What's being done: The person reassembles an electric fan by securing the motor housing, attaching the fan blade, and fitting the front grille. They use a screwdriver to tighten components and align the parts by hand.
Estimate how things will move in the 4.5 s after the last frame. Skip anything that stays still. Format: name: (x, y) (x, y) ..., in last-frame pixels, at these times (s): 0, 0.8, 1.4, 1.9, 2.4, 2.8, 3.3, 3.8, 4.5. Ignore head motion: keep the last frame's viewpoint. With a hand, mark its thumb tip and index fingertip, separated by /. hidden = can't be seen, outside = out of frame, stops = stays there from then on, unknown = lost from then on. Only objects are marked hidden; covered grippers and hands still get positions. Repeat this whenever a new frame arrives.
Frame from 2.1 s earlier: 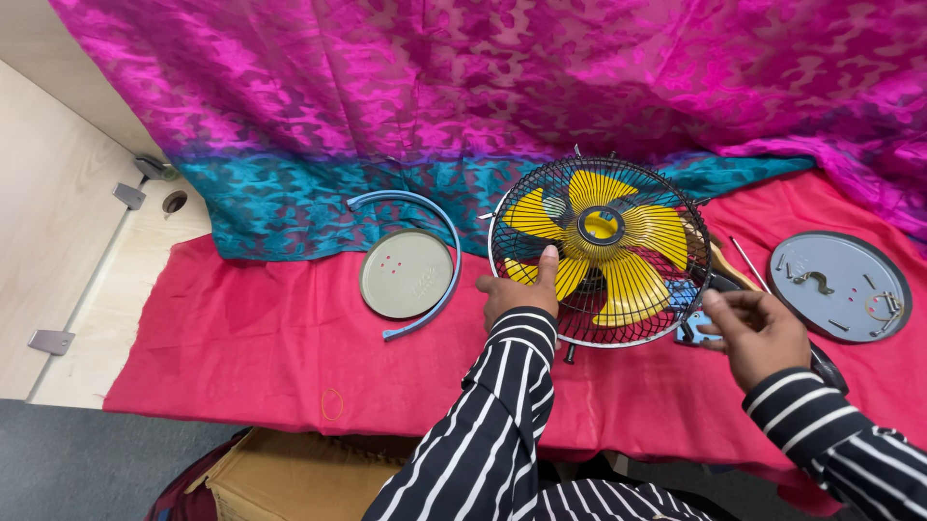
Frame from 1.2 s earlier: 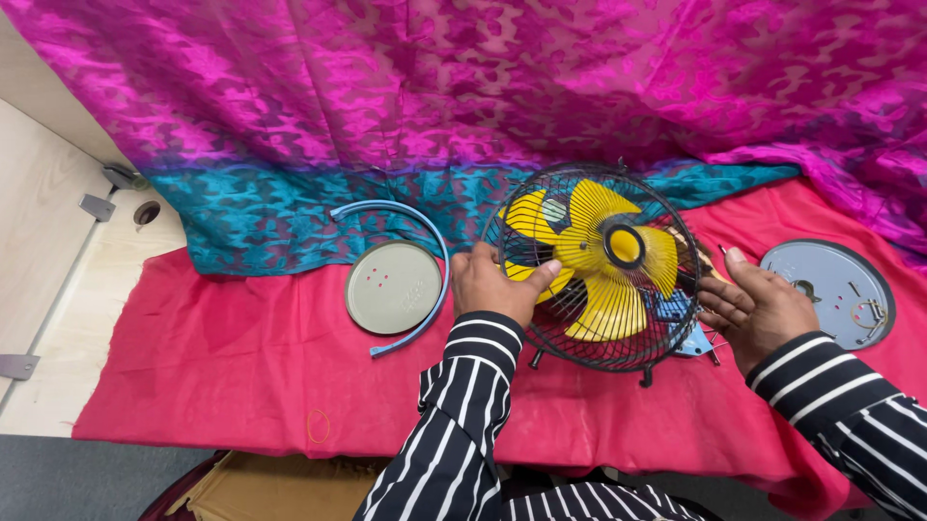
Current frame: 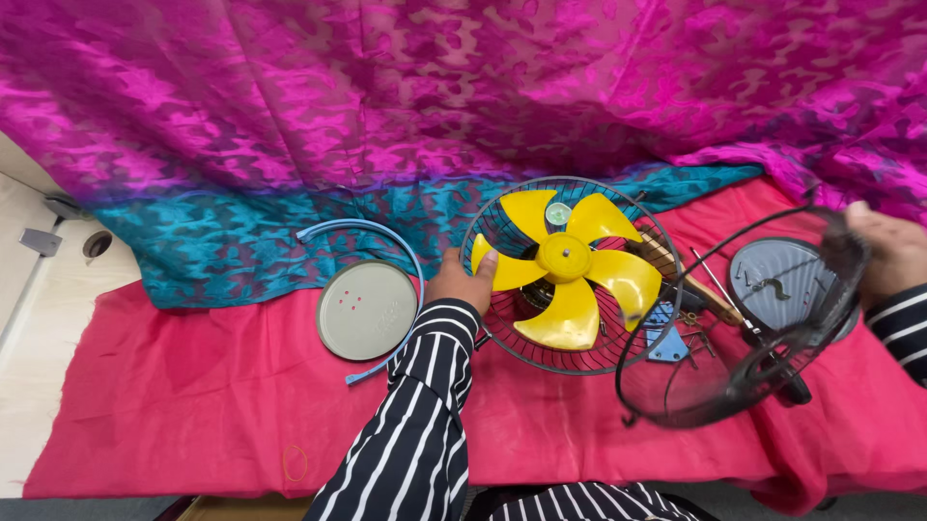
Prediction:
black wire front grille: (746, 318) (757, 204) (695, 223) stops
pale green blade cap nut: (558, 214) (558, 214) (558, 214) (564, 233) (571, 253) (567, 259) (560, 258) stops
left hand: (494, 253)/(453, 245) (490, 257)/(460, 248) (492, 263)/(457, 250) (493, 267)/(456, 252) (495, 263)/(460, 247) (495, 262)/(460, 246) (495, 263)/(461, 247) (494, 265)/(454, 235) (522, 281)/(502, 270)
right hand: (841, 215)/(817, 242) (781, 244)/(821, 238) (609, 211)/(607, 200) (546, 226)/(557, 215) (572, 239)/(573, 237) (561, 269)/(561, 245) (561, 264)/(555, 249) (557, 265)/(558, 245) (552, 271)/(570, 253)

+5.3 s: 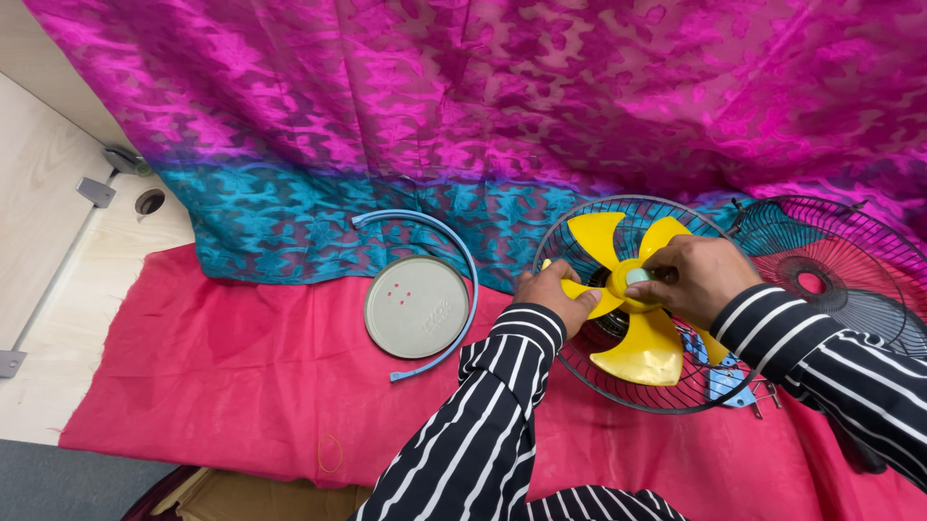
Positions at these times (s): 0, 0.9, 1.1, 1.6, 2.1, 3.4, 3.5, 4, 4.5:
left hand: (598, 297)/(572, 281) (598, 299)/(574, 282) (597, 299)/(573, 281) (597, 301)/(572, 281) (597, 299)/(573, 282) (575, 292)/(567, 294) stops
right hand: (636, 290)/(648, 270) (638, 296)/(632, 269) (643, 289)/(646, 269) (636, 296)/(628, 270) (640, 293)/(641, 271) (643, 298)/(646, 276) (644, 302)/(638, 278) (641, 296)/(654, 279) (639, 297)/(648, 282)

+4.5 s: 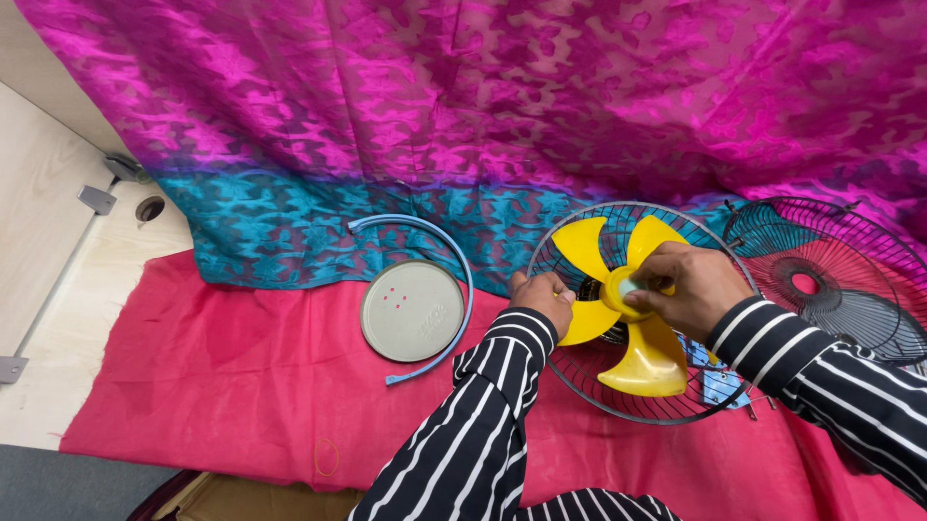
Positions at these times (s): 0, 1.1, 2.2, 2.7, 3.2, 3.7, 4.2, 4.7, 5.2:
black wire front grille: (815, 276) (815, 276) (864, 221) (846, 177) (689, 289) (658, 302) (646, 311) stops
pale green blade cap nut: (630, 289) (649, 296) stops
left hand: (569, 297)/(562, 297) (559, 278)/(539, 281) (528, 286)/(527, 297) (511, 284)/(506, 292) (563, 284)/(554, 302) (530, 304)/(520, 312) (524, 308)/(514, 312) (525, 310)/(503, 260) (573, 306)/(508, 271)
right hand: (632, 299)/(641, 284) (685, 293)/(685, 266) (907, 290)/(913, 291) outside (829, 302)/(802, 305) (762, 302)/(763, 314) (748, 331)/(778, 335) (751, 292)/(753, 283) (750, 287)/(739, 281)

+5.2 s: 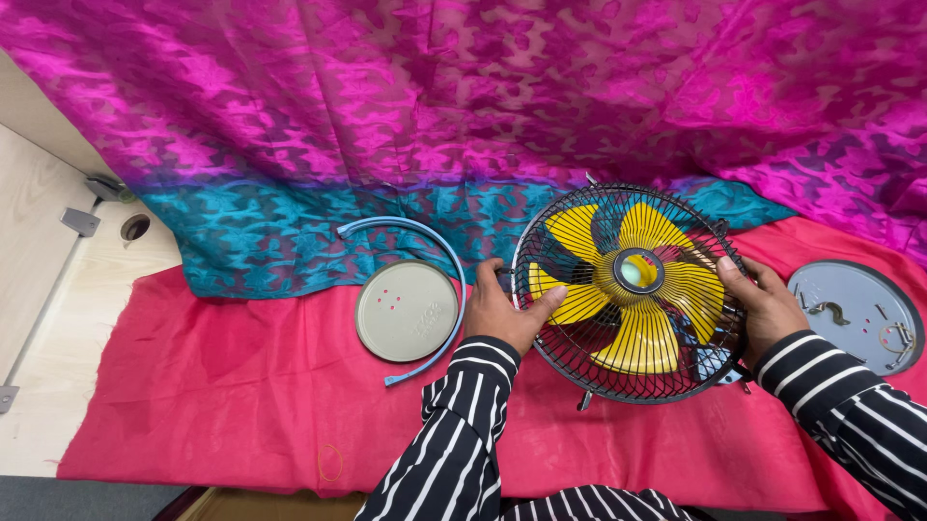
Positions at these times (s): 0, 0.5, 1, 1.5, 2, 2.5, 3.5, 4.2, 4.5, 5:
black wire front grille: (632, 289) (632, 287) (633, 288) (642, 290) (643, 287) (643, 287) (654, 312) (650, 312) (649, 311) (643, 303)
fan body with yellow blades: (626, 288) (627, 287) (627, 286) (632, 288) (633, 288) (635, 289) (648, 310) (644, 309) (643, 309) (636, 307)
left hand: (561, 290)/(496, 261) (555, 283)/(508, 269) (549, 272)/(501, 257) (548, 269)/(515, 260) (585, 293)/(520, 261) (586, 301)/(547, 273) (601, 279)/(535, 252) (601, 279)/(528, 225) (600, 276)/(543, 230) (597, 252)/(533, 200)
right hand: (730, 259)/(721, 255) (746, 258)/(731, 271) (736, 274)/(729, 258) (747, 278)/(745, 259) (749, 269)/(738, 252) (749, 267)/(730, 253) (695, 233)/(698, 212) (695, 235)/(693, 205) (694, 236)/(675, 212) (711, 239)/(693, 229)

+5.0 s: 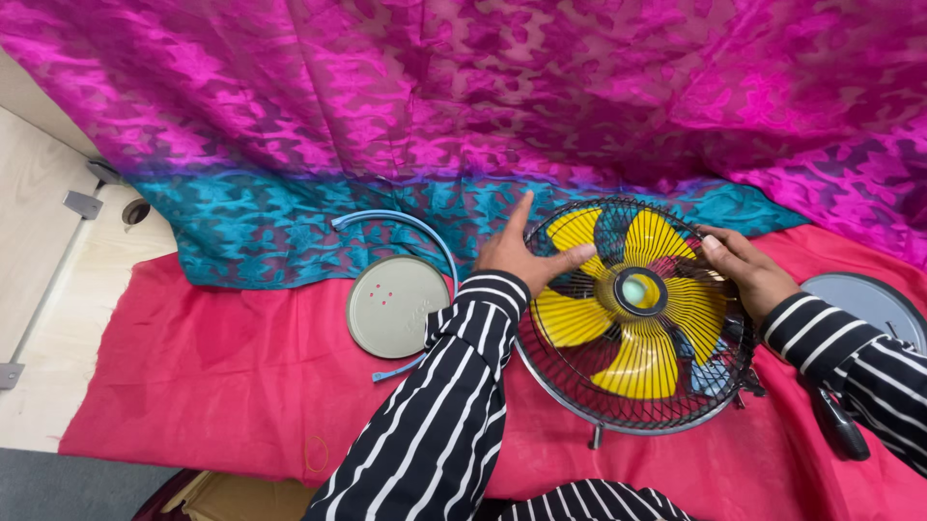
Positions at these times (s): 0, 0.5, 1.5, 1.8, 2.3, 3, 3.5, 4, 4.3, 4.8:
black wire front grille: (637, 307) (621, 310) (614, 307) (616, 308) (608, 294) (604, 294) (616, 284) stops
fan body with yellow blades: (632, 310) (617, 311) (612, 311) (614, 313) (606, 298) (602, 299) (613, 291) stops
left hand: (588, 254)/(526, 197) (542, 293)/(496, 283) (562, 267)/(492, 238) (562, 266)/(498, 259) (479, 240)/(481, 242) (555, 299)/(476, 289) (532, 263)/(522, 269) (504, 226)/(514, 247) (504, 238)/(514, 256) (498, 281)/(506, 286)
right hand: (712, 242)/(695, 231) (725, 274)/(723, 259) (694, 253)/(686, 253) (699, 256)/(690, 256) (702, 274)/(701, 273) (705, 273)/(670, 271) (729, 269)/(677, 285) (712, 273)/(688, 276) stops

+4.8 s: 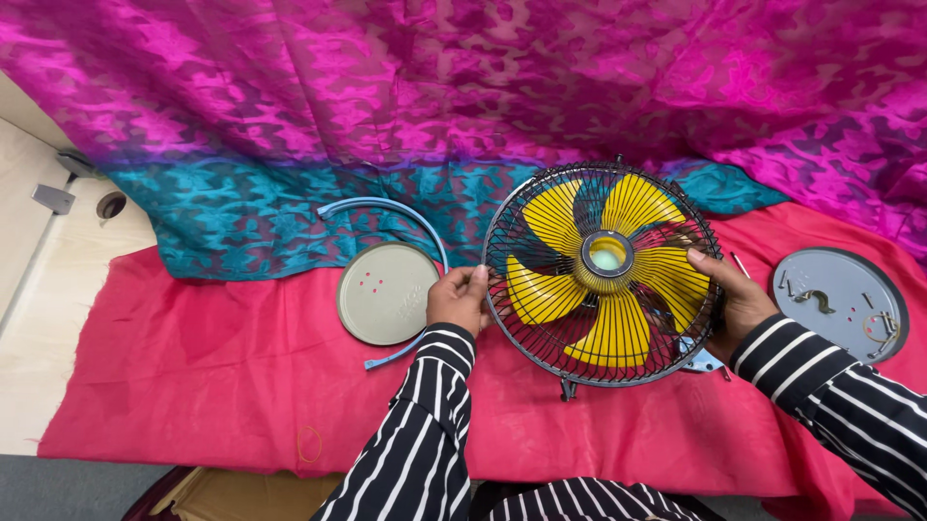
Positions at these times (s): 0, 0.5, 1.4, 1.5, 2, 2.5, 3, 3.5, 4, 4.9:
left hand: (483, 268)/(491, 274) (475, 267)/(473, 274) (535, 272)/(482, 255) (544, 264)/(456, 244) (540, 276)/(482, 248) (551, 274)/(504, 252) (536, 237)/(475, 215) (545, 238)/(498, 209) (510, 193)/(501, 195) (535, 284)/(460, 269)
right hand: (694, 254)/(667, 254) (690, 247)/(670, 256) (682, 256)/(662, 244) (689, 244)/(685, 225) (681, 218)/(670, 201) (689, 218)/(681, 204) (677, 200)/(705, 150) (607, 199)/(619, 167) (618, 194)/(633, 171) (628, 194)/(662, 186)

